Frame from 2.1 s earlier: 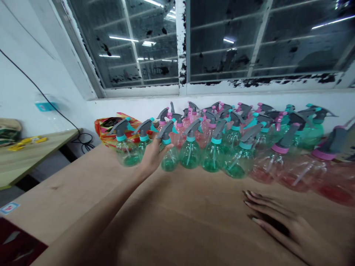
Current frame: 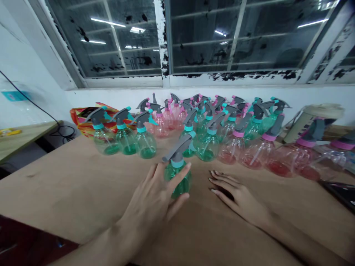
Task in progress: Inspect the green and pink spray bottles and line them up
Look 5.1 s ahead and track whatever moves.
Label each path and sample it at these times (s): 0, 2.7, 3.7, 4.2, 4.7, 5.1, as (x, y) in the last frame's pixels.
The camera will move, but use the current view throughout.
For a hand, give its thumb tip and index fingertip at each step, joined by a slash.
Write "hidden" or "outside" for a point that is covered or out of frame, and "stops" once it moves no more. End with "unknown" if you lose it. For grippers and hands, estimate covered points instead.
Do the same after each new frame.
green spray bottle with grey trigger head: (177, 170) (184, 163) (186, 164) (187, 163) (189, 167) (188, 169)
left hand: (184, 193)/(191, 168) (196, 153)/(201, 151) (198, 155)/(204, 147) (198, 150)/(195, 158) (196, 161)/(205, 148) (194, 162)/(204, 154)

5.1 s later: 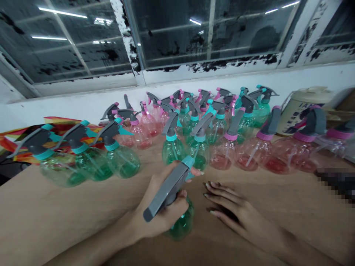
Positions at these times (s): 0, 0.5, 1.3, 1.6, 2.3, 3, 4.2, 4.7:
green spray bottle with grey trigger head: (177, 204) (175, 204) (175, 201) (174, 202) (174, 200) (174, 200) (174, 200) (170, 203)
left hand: (183, 192)/(195, 175) (186, 186)/(189, 187) (183, 189)/(193, 167) (183, 188)/(191, 173) unknown

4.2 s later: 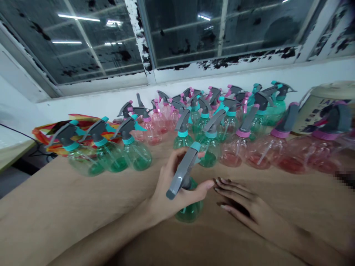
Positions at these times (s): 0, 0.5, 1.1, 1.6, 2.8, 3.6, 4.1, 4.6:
green spray bottle with grey trigger head: (187, 189) (182, 191) (157, 159) (158, 148) stops
green spray bottle with grey trigger head: (183, 138) (183, 138) (183, 138) (183, 138) (183, 140) (184, 148) (187, 188) (188, 194)
left hand: (208, 181)/(198, 155) (191, 189)/(183, 169) (159, 156)/(148, 140) (162, 143)/(153, 135) (190, 140)/(182, 128) (190, 148)/(182, 139) (195, 193)/(177, 177) (212, 179)/(208, 158)
right hand: (227, 208)/(215, 189) (226, 208)/(215, 190) (226, 209)/(215, 191) (226, 208)/(215, 191) (227, 180)/(218, 169) (228, 179)/(219, 167) (231, 194)/(221, 181) (233, 200)/(223, 188)

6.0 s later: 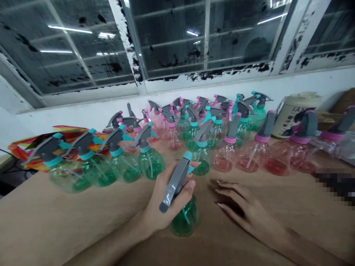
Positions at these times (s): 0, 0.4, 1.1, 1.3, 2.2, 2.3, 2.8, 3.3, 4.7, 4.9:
left hand: (194, 181)/(198, 165) (193, 182)/(198, 163) (193, 181)/(198, 163) (194, 182)/(200, 162) (193, 182)/(196, 174) (193, 184)/(197, 170) (193, 185)/(196, 170) (193, 183)/(196, 169) (193, 188)/(201, 174) (193, 186)/(199, 173)

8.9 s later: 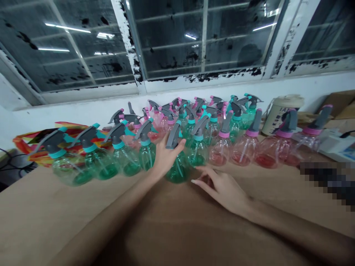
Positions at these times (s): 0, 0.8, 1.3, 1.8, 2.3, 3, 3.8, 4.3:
green spray bottle with grey trigger head: (177, 157) (174, 150) (173, 147) stops
green spray bottle with grey trigger head: (198, 146) (198, 146) (195, 147) (197, 146) (197, 152) (195, 220) (183, 179) (186, 178)
left hand: (184, 140)/(180, 139) (173, 162)/(168, 143) (178, 188)/(181, 178) (179, 176)/(181, 167) (179, 177)/(180, 172) (205, 198)/(209, 167) (200, 171)/(197, 174) (192, 174)/(203, 160)
right hand: (197, 181)/(197, 170) (174, 162)/(183, 142) (201, 154)/(203, 152) (192, 144)/(204, 139) (195, 154)/(202, 146) (197, 245)/(197, 198) (214, 197)/(205, 180) (214, 193)/(206, 179)

